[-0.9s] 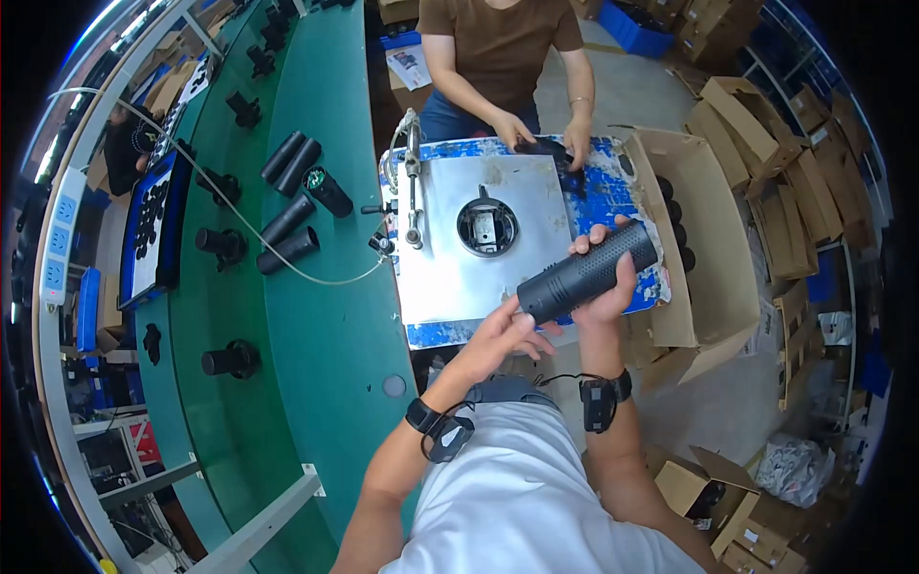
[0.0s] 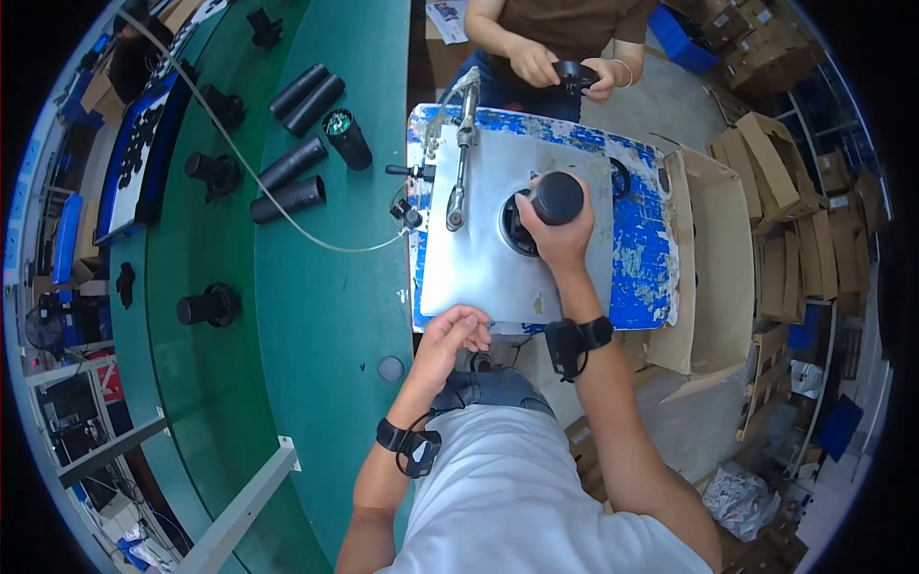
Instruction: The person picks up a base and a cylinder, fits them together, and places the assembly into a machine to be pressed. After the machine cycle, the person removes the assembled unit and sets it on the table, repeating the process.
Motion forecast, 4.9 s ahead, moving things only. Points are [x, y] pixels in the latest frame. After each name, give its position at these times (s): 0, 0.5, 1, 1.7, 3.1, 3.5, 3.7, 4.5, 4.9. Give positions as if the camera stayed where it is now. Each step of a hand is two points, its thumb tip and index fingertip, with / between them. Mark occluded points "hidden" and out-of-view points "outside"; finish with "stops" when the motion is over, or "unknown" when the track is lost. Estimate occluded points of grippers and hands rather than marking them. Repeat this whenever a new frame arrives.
black perforated cylinder: [551, 205] [553, 213] [552, 215] [599, 253] [207, 367] stops
round black base: [528, 225] [528, 225] [528, 225] [513, 274] [227, 361] [218, 363] stops
black cylinder with circuit board: [347, 141] [347, 141] [347, 141] [347, 141] [347, 141] [347, 141] [347, 141] [326, 140] [313, 172]
black cylinder: [292, 164] [292, 164] [292, 164] [292, 164] [292, 164] [292, 164] [292, 164] [292, 215] [291, 268]
black cylinder: [287, 199] [287, 199] [287, 199] [287, 199] [287, 199] [287, 199] [287, 199] [307, 241] [310, 291]
left hand: [472, 317]/[486, 322] [409, 236]/[418, 236] [409, 176]/[407, 182] [445, 305]/[416, 205] [221, 347]/[199, 356] [206, 363]/[182, 369] [241, 306]/[223, 288] [323, 259]/[287, 202] [328, 309]/[280, 261]
right hand: [525, 202]/[551, 182] [528, 211]/[549, 186] [536, 224]/[552, 192] [561, 241]/[563, 102] [489, 296]/[487, 274] [503, 289]/[501, 281] [484, 313]/[484, 306] [335, 121]/[345, 110] [329, 158]/[312, 156]

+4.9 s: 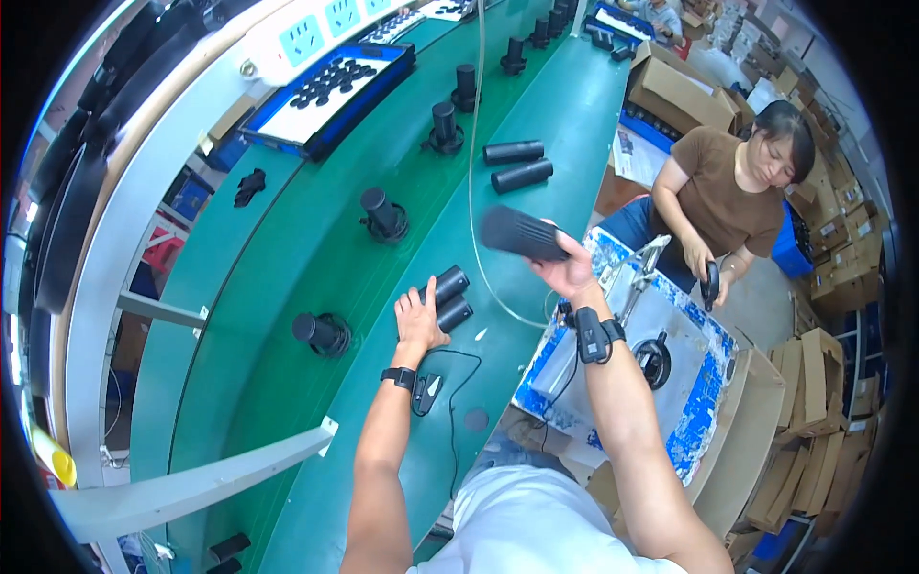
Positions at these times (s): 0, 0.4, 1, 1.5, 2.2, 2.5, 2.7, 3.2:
black cylinder with circuit board: [526, 235] [435, 334] [429, 352] [434, 356] [427, 356] [433, 380] [439, 393] [436, 386]
black cylinder: [438, 290] [441, 376] [433, 373] [437, 375] [430, 384] [426, 411] [424, 425] [423, 420]
black cylinder: [442, 319] [423, 401] [431, 401] [438, 407] [435, 414] [410, 445] [399, 468] [392, 474]
pair of black cylinders: [517, 164] [517, 164] [510, 167] [517, 174] [463, 211] [450, 329] [450, 345] [455, 344]
left hand: [442, 341]/[430, 278] [420, 416]/[442, 367] [458, 426]/[461, 363] [459, 422]/[464, 359] [469, 387]/[449, 346] [465, 418]/[454, 385] [449, 419]/[429, 390] [399, 460]/[351, 465]
right hand: [556, 239]/[533, 224] [450, 353]/[454, 326] [527, 189]/[516, 161] [504, 201]/[502, 174] [448, 238]/[456, 185] [423, 354]/[434, 312] [430, 364]/[439, 323] [460, 358]/[464, 320]

